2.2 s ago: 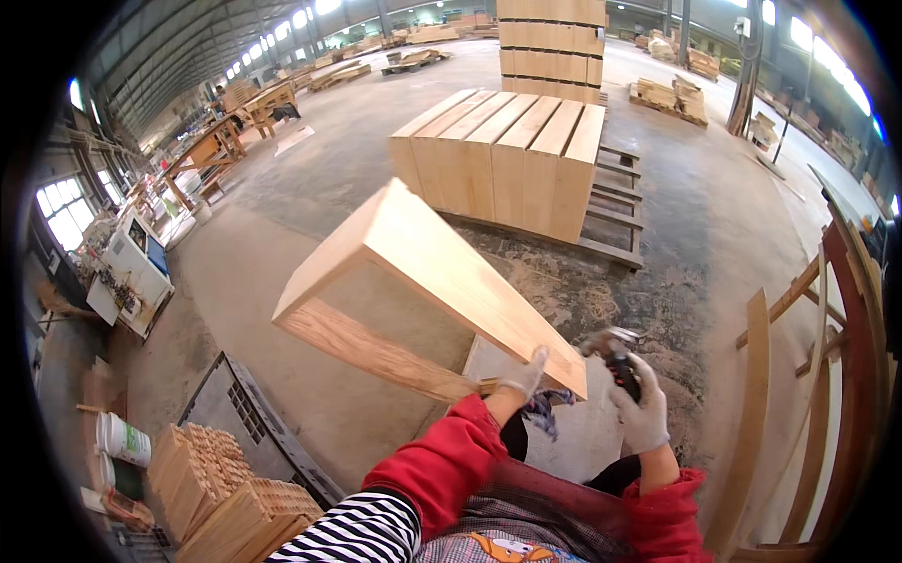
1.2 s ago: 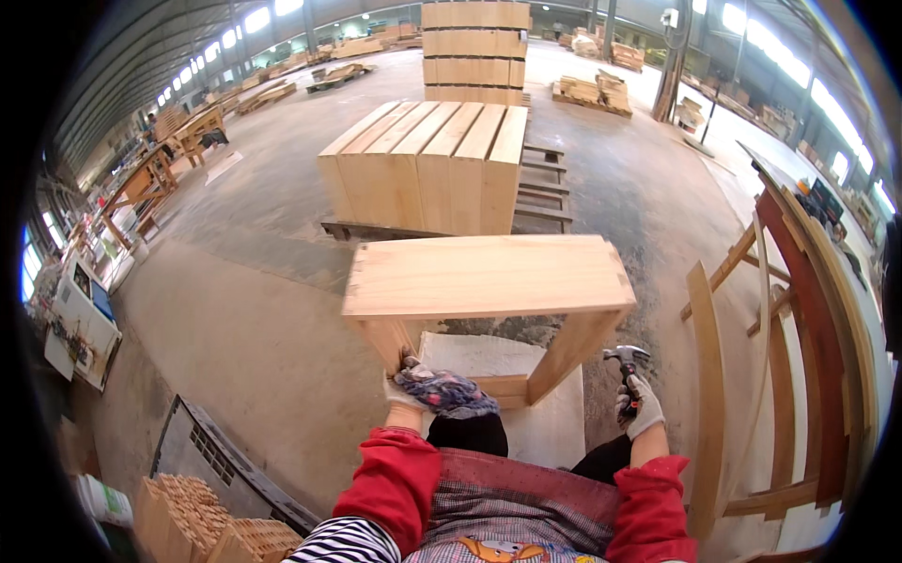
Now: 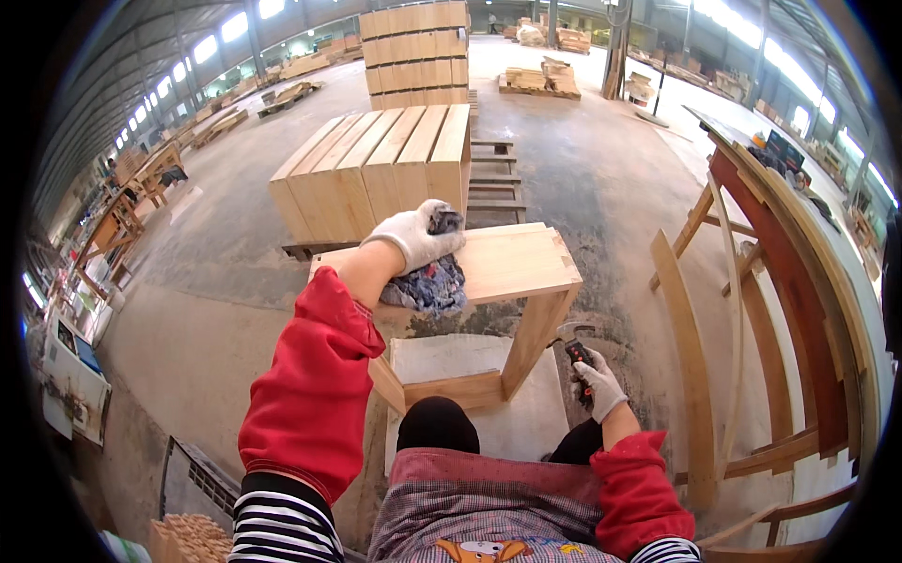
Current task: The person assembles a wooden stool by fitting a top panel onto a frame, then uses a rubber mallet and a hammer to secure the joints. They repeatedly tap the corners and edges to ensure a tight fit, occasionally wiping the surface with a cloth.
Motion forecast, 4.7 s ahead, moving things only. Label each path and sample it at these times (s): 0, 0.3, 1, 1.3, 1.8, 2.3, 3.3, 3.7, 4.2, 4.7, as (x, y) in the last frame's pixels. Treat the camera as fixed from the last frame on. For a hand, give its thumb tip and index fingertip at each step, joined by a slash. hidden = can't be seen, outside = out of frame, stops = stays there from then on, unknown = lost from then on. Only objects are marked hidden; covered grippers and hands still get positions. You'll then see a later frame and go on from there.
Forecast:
light wooden box frame: (476, 274) (475, 284) stops
black-handled claw hammer: (578, 358) (593, 340) (637, 285) (631, 280) (625, 290) (635, 272) (630, 259) (622, 253) (613, 265) (607, 252)
left hand: (462, 238)/(438, 212) (448, 242)/(433, 225) (462, 248)/(447, 228) stops
right hand: (576, 365)/(577, 351) (590, 354)/(595, 330) (646, 328)/(648, 282) (645, 319)/(645, 272) (645, 318)/(647, 275) (646, 313)/(646, 268) (637, 302)/(635, 268) (628, 287)/(629, 250) (622, 291)/(622, 253) (620, 271)/(619, 239)

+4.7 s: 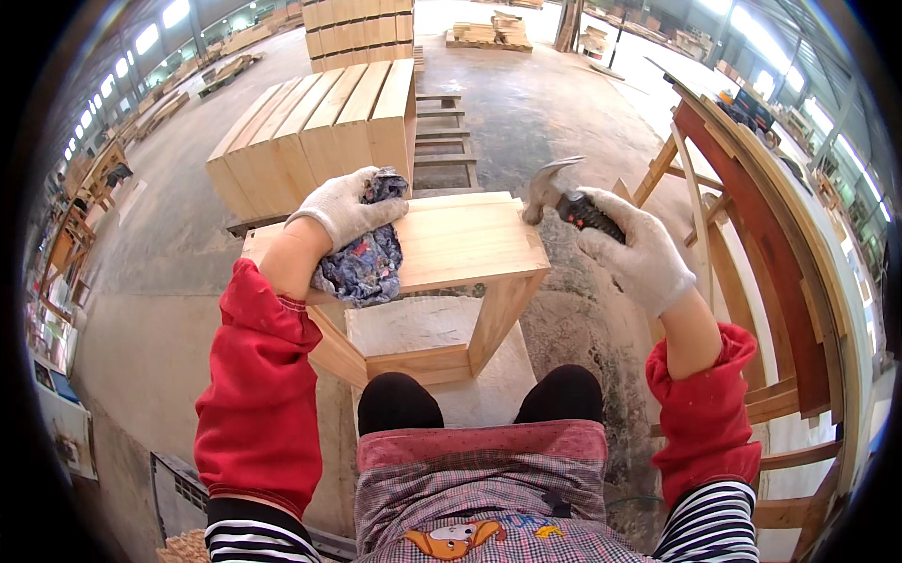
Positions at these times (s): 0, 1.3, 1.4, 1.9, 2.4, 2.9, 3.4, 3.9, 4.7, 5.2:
light wooden box frame: (426, 256) (422, 255) (423, 255) (429, 248) (431, 261) (442, 263) (383, 265) (384, 261) (373, 264) (338, 281)
black-handled claw hammer: (574, 207) (573, 187) (573, 184) (587, 287) (567, 320) (580, 318) (598, 221) (582, 215) (564, 193) (567, 199)
blue patterned rag: (365, 259) (362, 259) (363, 259) (350, 220) stops
left hand: (404, 208)/(385, 186) (398, 209)/(381, 185) (397, 209)/(382, 186) (455, 212)/(433, 143) (537, 224)/(499, 191) (511, 180)/(503, 178) (507, 182)/(494, 187) (507, 194)/(502, 189) (496, 186)/(495, 180) (532, 203)/(520, 164)
right hand: (590, 228)/(587, 192) (578, 223)/(584, 183) (577, 223)/(584, 183) (587, 293)/(586, 281) (572, 325)/(570, 316) (579, 326)/(581, 311) (612, 266)/(605, 216) (598, 246)/(594, 197) (578, 218)/(576, 180) (575, 229)/(575, 195)

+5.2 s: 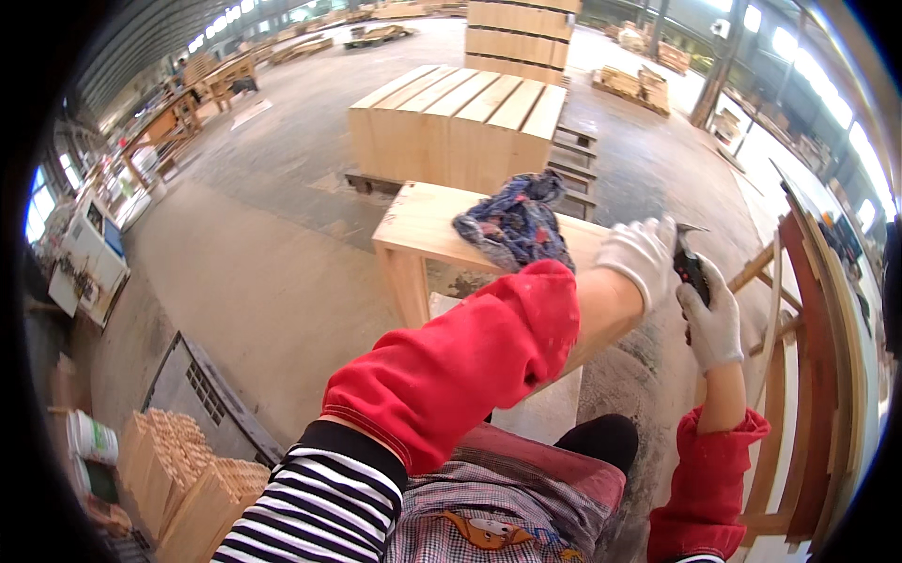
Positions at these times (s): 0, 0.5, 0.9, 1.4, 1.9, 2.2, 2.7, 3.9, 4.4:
light wooden box frame: (472, 256) (517, 255) (517, 259) (506, 264) (489, 282) (491, 278) (493, 282) (519, 268) (485, 276)
black-handled claw hammer: (686, 265) (691, 264) (697, 263) (634, 247) (426, 256) (420, 237) (417, 249) (420, 263) (421, 217)
blue patterned rag: (517, 222) (417, 211) (400, 249) (398, 253) (402, 253) (406, 254) (406, 256) (409, 254) (394, 256)
left hand: (659, 257)/(659, 222) (439, 178)/(425, 175) (436, 193)/(436, 200) (399, 200)/(422, 200) (403, 190)/(433, 201) (405, 197)/(443, 198) (401, 194)/(434, 200) (414, 211)/(437, 208) (398, 207)/(432, 195)
right hand: (684, 291)/(692, 264) (690, 288)/(699, 257) (695, 287)/(702, 259) (633, 278)/(640, 239) (444, 307)/(443, 249) (428, 287)/(437, 233) (433, 280)/(437, 238) (434, 303)/(430, 253) (429, 269)/(433, 220)

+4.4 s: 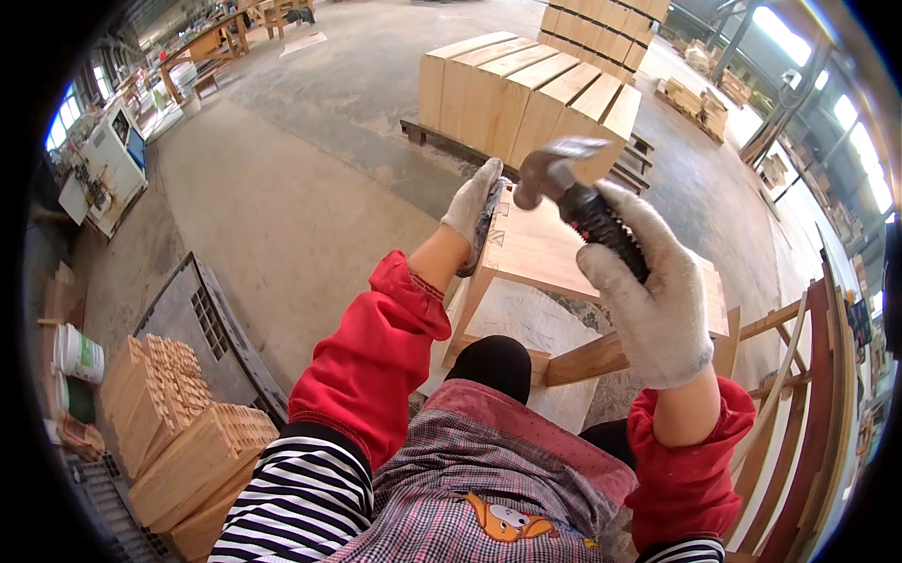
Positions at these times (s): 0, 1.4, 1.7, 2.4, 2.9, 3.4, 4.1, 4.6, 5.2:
black-handled claw hammer: (581, 204) (553, 215) (554, 212) (555, 202) (547, 208) (569, 182) (580, 157) (557, 185) (559, 197)
left hand: (493, 172)/(531, 170) (493, 181)/(518, 164) (482, 171)/(511, 156) (485, 169)/(513, 156) (492, 166)/(513, 175) (494, 166)/(514, 178) (484, 167)/(515, 179) (480, 182)/(512, 180) (483, 174)/(520, 183)
right hand: (581, 264)/(587, 211) (572, 252)/(574, 206) (570, 244)/(570, 198) (570, 236)/(574, 194) (569, 237)/(569, 196) (578, 227)/(582, 188) (576, 200)/(580, 167) (569, 212)/(571, 178) (573, 229)/(575, 191)

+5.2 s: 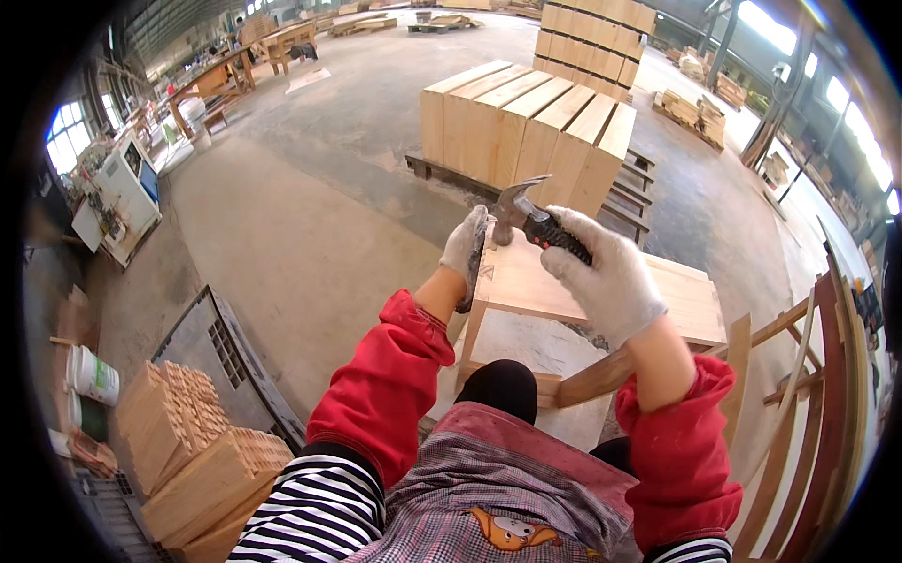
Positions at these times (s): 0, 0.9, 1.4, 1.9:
light wooden box frame: (561, 296) (591, 289) (601, 289) (593, 289)
black-handled claw hammer: (540, 225) (604, 242) (647, 248) (642, 254)
blue patterned rag: (474, 265) (457, 270) (447, 323) (439, 278)
left hand: (478, 207)/(513, 214) (447, 213)/(457, 223) (498, 289)/(486, 211) (496, 214)/(491, 216)
right hand: (554, 254)/(556, 218) (617, 270)/(618, 236) (656, 270)/(653, 247) (654, 279)/(649, 255)

